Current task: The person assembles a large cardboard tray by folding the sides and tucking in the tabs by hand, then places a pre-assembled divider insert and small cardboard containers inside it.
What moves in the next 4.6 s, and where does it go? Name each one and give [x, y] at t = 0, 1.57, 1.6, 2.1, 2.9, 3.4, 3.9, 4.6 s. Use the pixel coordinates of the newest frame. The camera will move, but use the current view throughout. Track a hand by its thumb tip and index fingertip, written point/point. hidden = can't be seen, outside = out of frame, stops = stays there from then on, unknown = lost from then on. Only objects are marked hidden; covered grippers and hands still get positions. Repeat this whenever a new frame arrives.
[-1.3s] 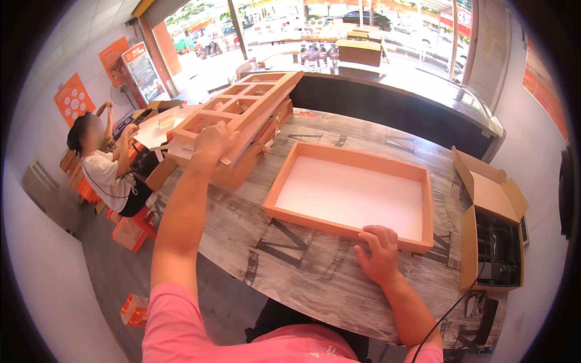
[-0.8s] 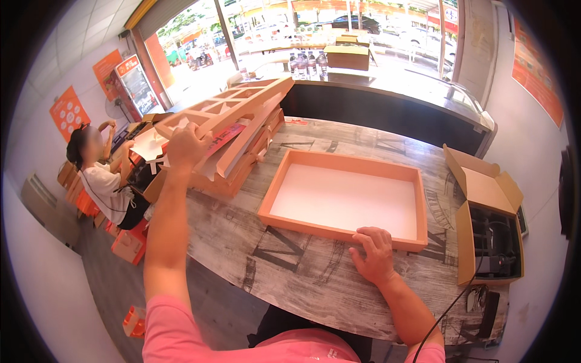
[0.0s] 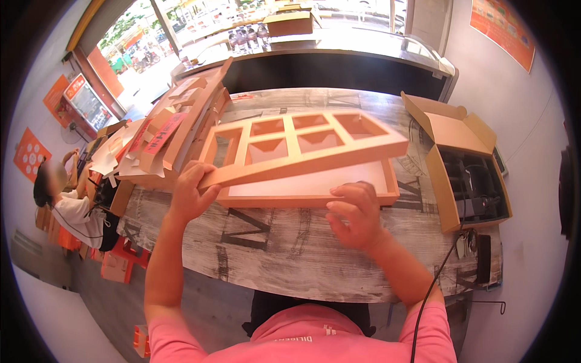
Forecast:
cardboard divider insert: [295, 145] [307, 156] [306, 155] [307, 156] [307, 158] [309, 156] [306, 154] [303, 157]
large cardboard tray: [304, 183] [304, 183] [304, 183] [304, 183] [304, 183] [298, 159] stops
left hand: [218, 187]/[212, 171] [242, 188]/[233, 168] [242, 188]/[233, 168] [241, 187]/[235, 176] [257, 195]/[248, 181] [259, 179]/[250, 165] [258, 213]/[253, 190] [237, 194]/[237, 185]
right hand: [331, 214]/[335, 203] [388, 187]/[390, 160] [387, 187]/[389, 160] [386, 188]/[388, 175] [358, 202]/[359, 188] [358, 200]/[369, 172] [377, 181]/[384, 159] [365, 204]/[371, 194]

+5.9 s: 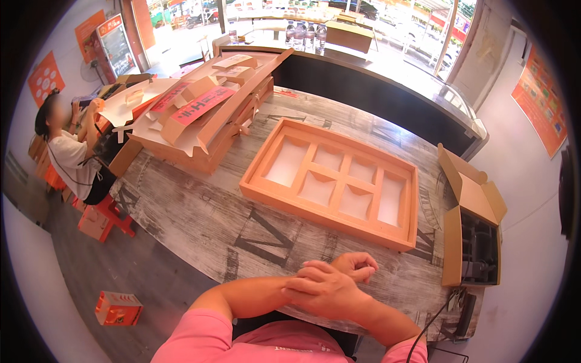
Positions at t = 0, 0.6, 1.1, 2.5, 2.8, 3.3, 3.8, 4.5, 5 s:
long cardboard box with red printed face: [201, 107] [201, 107] [201, 107] [208, 100] [208, 103] [203, 83] [357, 162] [357, 233] [342, 251]
left hand: [374, 271]/[377, 267] [368, 260]/[369, 258] [366, 261]/[369, 260] [203, 115]/[190, 95] [201, 121]/[189, 102] [191, 98]/[182, 83] [337, 215]/[314, 144] [342, 238]/[331, 188] [338, 246]/[334, 200]
right hand: [302, 300]/[298, 295] [299, 295]/[294, 283] [287, 303]/[277, 285] [332, 273]/[330, 270] [333, 272]/[331, 270] [340, 269]/[338, 265] [362, 247]/[398, 208] [364, 231]/[380, 198] [365, 243]/[371, 210]

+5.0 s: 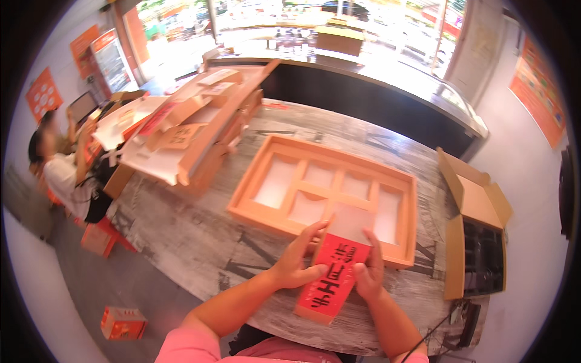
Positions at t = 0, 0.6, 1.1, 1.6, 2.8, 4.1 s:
long cardboard box with red printed face: [332, 275] [327, 284] [324, 283] [322, 286] [342, 291] [346, 215]
left hand: [327, 270]/[323, 221] [322, 255]/[319, 241] [322, 251]/[319, 231] [323, 253]/[325, 239] [318, 258]/[333, 244] [318, 249]/[318, 227]
right hand: [356, 267]/[364, 229] [351, 261]/[351, 239] [349, 259]/[360, 240] [349, 256]/[352, 243] [365, 246]/[355, 246] [347, 253]/[361, 230]

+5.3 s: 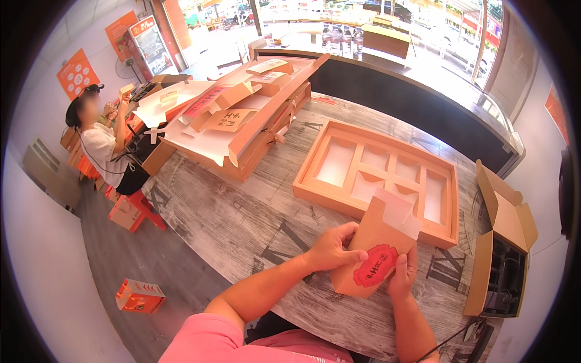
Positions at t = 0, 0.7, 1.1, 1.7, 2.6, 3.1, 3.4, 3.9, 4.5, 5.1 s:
long cardboard box with red printed face: [375, 254] [369, 263] [366, 268] [362, 276] [360, 279] [357, 278] [357, 280] [360, 282] [361, 281] [365, 270]
left hand: [366, 255]/[369, 231] [365, 258]/[368, 216] [364, 262]/[371, 223] [364, 237]/[361, 238] [364, 234]/[367, 232] [361, 234]/[364, 229] [360, 236]/[363, 228] [368, 240]/[368, 236] [368, 239]/[370, 236] [363, 246]/[365, 222]
right hand: [401, 256]/[401, 233] [392, 261]/[399, 231] [391, 259]/[395, 227] [386, 262]/[386, 241] [385, 271]/[394, 243] [379, 265]/[386, 242] [376, 265]/[383, 246] [380, 263]/[389, 244] [382, 260]/[388, 243] [388, 249]/[393, 236]

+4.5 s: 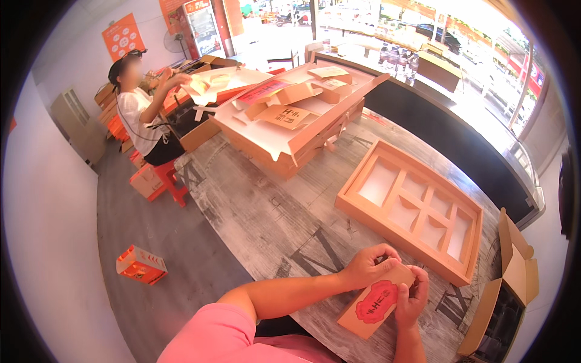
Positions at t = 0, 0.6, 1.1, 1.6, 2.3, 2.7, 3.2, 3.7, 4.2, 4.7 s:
long cardboard box with red printed face: [378, 300] [386, 290] [406, 277] [418, 264] [425, 275] [429, 269] [424, 270] [420, 269] [380, 178] [381, 174]
left hand: [395, 262]/[396, 259] [389, 268]/[395, 246] [389, 279]/[400, 245] [380, 294]/[400, 252] [385, 309]/[406, 253] [387, 298]/[404, 252] [388, 297]/[400, 264] [387, 293]/[405, 260] [373, 213]/[367, 180] [379, 198]/[372, 173]
right hand: [402, 284]/[411, 270] [409, 275]/[416, 264] [430, 272]/[438, 265] [445, 285]/[445, 260] [454, 289]/[449, 263] [447, 292]/[454, 261] [440, 282]/[453, 261] [441, 282]/[453, 258] [408, 272]/[425, 252] [404, 272]/[421, 254]

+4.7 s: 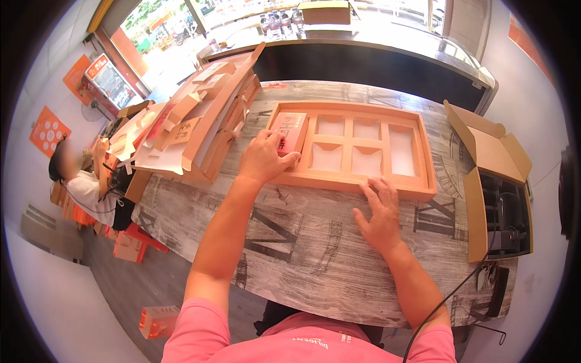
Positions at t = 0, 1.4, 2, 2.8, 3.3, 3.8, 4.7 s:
small cardboard box with red diamond label: [182, 108] [182, 108] [182, 109] [172, 98] [147, 62] [283, 81] [357, 207]
left hand: [295, 156]/[280, 138] [301, 161]/[293, 140] [168, 123]/[168, 119] [160, 114]/[155, 108] [144, 90]/[127, 82] [256, 150]/[238, 119] [335, 218]/[332, 194]
right hand: [358, 211]/[363, 185] [352, 219]/[354, 203] [357, 213]/[358, 213] [355, 217]/[354, 209] [356, 216]/[355, 208] [355, 216]/[365, 192] [366, 223]/[357, 213]

